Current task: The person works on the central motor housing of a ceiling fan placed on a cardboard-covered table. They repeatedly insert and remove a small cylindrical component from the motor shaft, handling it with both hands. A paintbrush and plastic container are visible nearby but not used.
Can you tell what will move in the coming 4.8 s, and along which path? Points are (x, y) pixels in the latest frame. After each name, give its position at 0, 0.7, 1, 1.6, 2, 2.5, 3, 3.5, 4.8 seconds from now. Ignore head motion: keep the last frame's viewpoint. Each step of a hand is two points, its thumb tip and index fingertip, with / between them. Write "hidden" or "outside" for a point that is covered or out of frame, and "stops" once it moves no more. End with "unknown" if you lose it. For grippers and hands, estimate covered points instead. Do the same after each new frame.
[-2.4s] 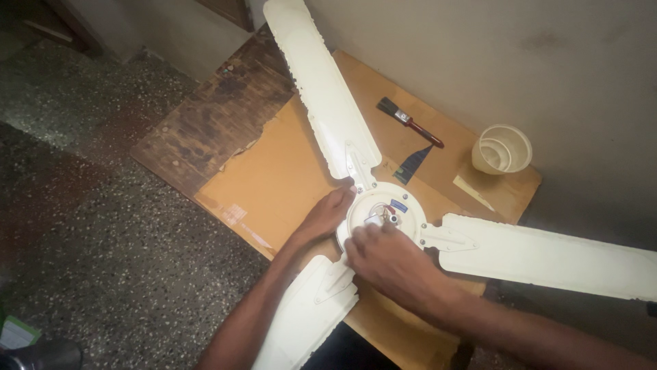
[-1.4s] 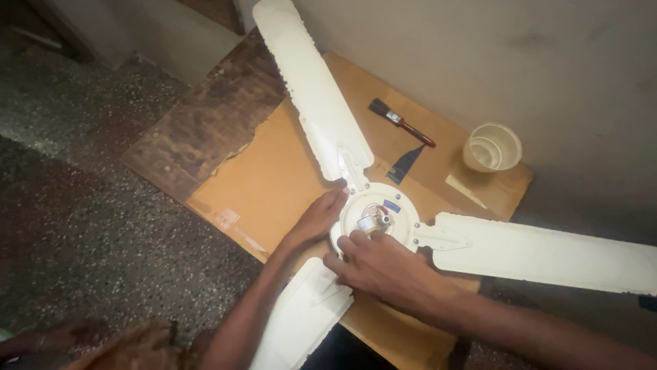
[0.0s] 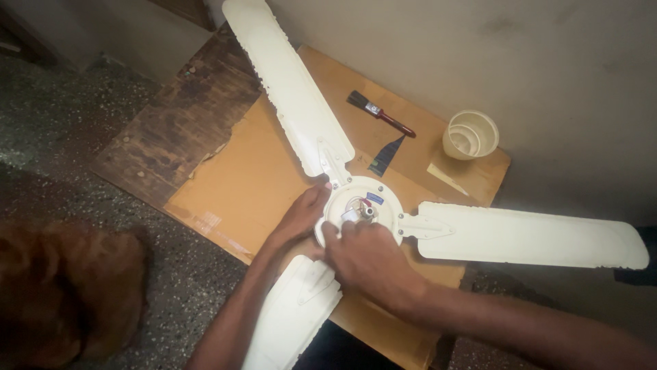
left hand: (327, 186)/(336, 197) (327, 186)/(337, 191) (327, 185)/(336, 188) (326, 184)/(338, 185) (327, 186)/(337, 195) (327, 185)/(338, 196) (328, 187)/(338, 194) (327, 187)/(336, 184) (328, 188)/(329, 182)
right hand: (321, 258)/(342, 242) (320, 255)/(331, 239) (333, 268)/(316, 260) (317, 270)/(328, 242) (335, 267)/(328, 253) (338, 262)/(335, 246) (327, 259)/(347, 243) (341, 254)/(348, 246) (326, 270)/(309, 259)

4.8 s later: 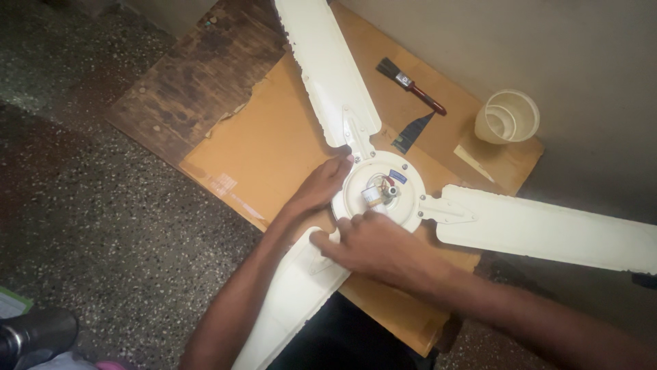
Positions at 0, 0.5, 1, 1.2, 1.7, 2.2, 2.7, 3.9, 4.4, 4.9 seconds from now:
left hand: (348, 160)/(349, 154) (347, 158)/(351, 169) (348, 160)/(351, 152) (348, 161)/(351, 155) (348, 158)/(350, 155) (348, 157)/(353, 157) (348, 160)/(355, 167) (346, 158)/(355, 165) (349, 156)/(358, 165) (349, 158)/(353, 155)
right hand: (342, 243)/(326, 231) (357, 239)/(337, 231) (359, 238)/(337, 221) (347, 238)/(328, 217) (351, 235)/(335, 215) (350, 240)/(333, 224) (350, 229)/(335, 215) (349, 251)/(327, 244) (351, 212)/(382, 237) (371, 230)/(367, 216)

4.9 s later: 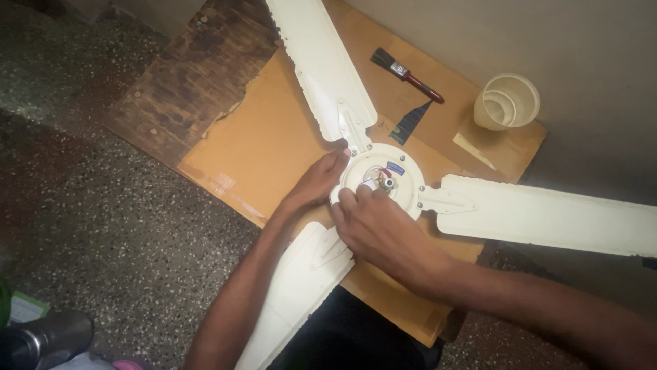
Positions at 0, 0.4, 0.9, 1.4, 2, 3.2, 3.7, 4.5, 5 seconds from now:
right hand: (369, 224)/(365, 211) (348, 233)/(349, 202) (362, 227)/(350, 211) (336, 228)/(349, 200) (348, 220)/(333, 209) (335, 232)/(342, 209) (329, 230)/(320, 207) (327, 244)/(322, 223) (347, 230)/(332, 218)

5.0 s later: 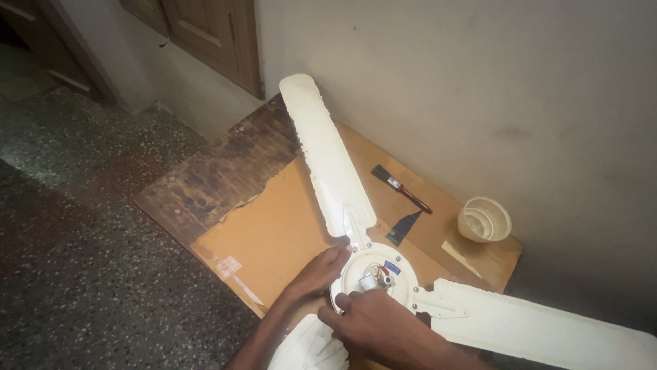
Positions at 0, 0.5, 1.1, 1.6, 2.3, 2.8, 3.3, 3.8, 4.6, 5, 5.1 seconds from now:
white cylindrical capacitor: (369, 284) (369, 284) (369, 284) (369, 284) (382, 280) (392, 277) (382, 271) (370, 280) (373, 292) (389, 301) (391, 300)
left hand: (350, 250)/(354, 260) (350, 251)/(353, 265) (350, 251)/(359, 260) (350, 253)/(352, 248) (351, 250)/(352, 246) (352, 251)/(353, 249) (350, 252)/(354, 256) (350, 251)/(352, 246) (352, 252)/(352, 243) (355, 250)/(362, 259) (352, 252)/(357, 260)
right hand: (349, 326)/(338, 311) (338, 310)/(363, 310) (335, 310)/(357, 308) (337, 317)/(349, 279) (339, 314)/(357, 304) (351, 335)/(330, 332) (339, 310)/(362, 299) (334, 331)/(333, 306) (342, 322)/(348, 307) (348, 342)/(332, 330) (326, 354)/(323, 322)

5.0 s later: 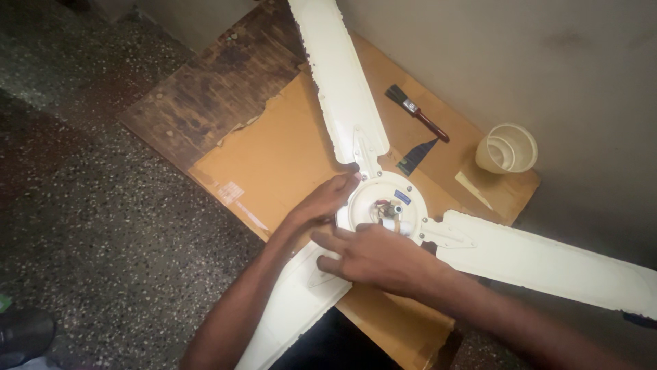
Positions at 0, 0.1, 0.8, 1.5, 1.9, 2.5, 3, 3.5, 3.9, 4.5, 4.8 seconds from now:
white cylindrical capacitor: (396, 226) (399, 225) (406, 215) (409, 210) stops
left hand: (360, 173)/(368, 183) (357, 175)/(361, 184) (358, 173)/(359, 167) (352, 178)/(354, 188) (358, 172)/(361, 182) (359, 176)/(359, 171) (359, 179)/(359, 182) (359, 179)/(360, 185) (357, 175)/(367, 184) (356, 171)/(367, 179) (357, 170)/(364, 183)
right hand: (351, 264)/(335, 253) (328, 276)/(325, 246) (357, 244)/(333, 229) (338, 251)/(345, 225) (358, 251)/(345, 235) (341, 235)/(359, 222) (356, 254)/(340, 239) (341, 251)/(344, 232) (354, 248)/(346, 235) (349, 234)/(354, 228) (332, 244)/(346, 224)

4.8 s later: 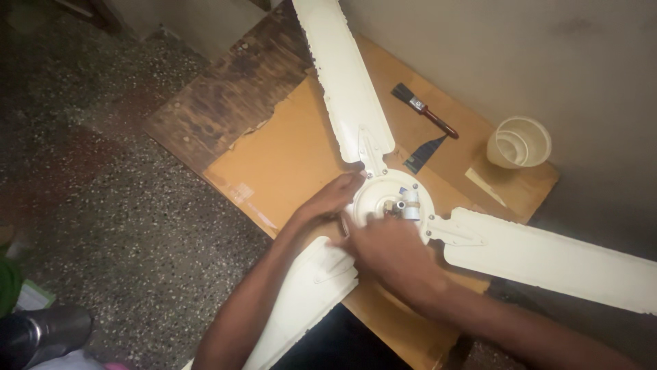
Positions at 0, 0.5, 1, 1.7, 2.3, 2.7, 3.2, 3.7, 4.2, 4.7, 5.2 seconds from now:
left hand: (365, 173)/(374, 187) (364, 173)/(374, 181) (363, 175)/(369, 181) (362, 175)/(371, 184) (360, 176)/(360, 169) (359, 175)/(362, 172) (362, 174)/(367, 177) (360, 171)/(373, 172) (365, 179)/(369, 175) (365, 178)/(367, 183) (365, 177)/(368, 183)
right hand: (339, 246)/(352, 226) (357, 251)/(344, 239) (352, 259)/(342, 250) (353, 262)/(335, 245) (347, 256)/(335, 240) (358, 248)/(349, 197) (340, 226)/(353, 214) (340, 233)/(367, 226) (348, 258)/(347, 227) (330, 258)/(334, 242) (334, 241)/(347, 234)

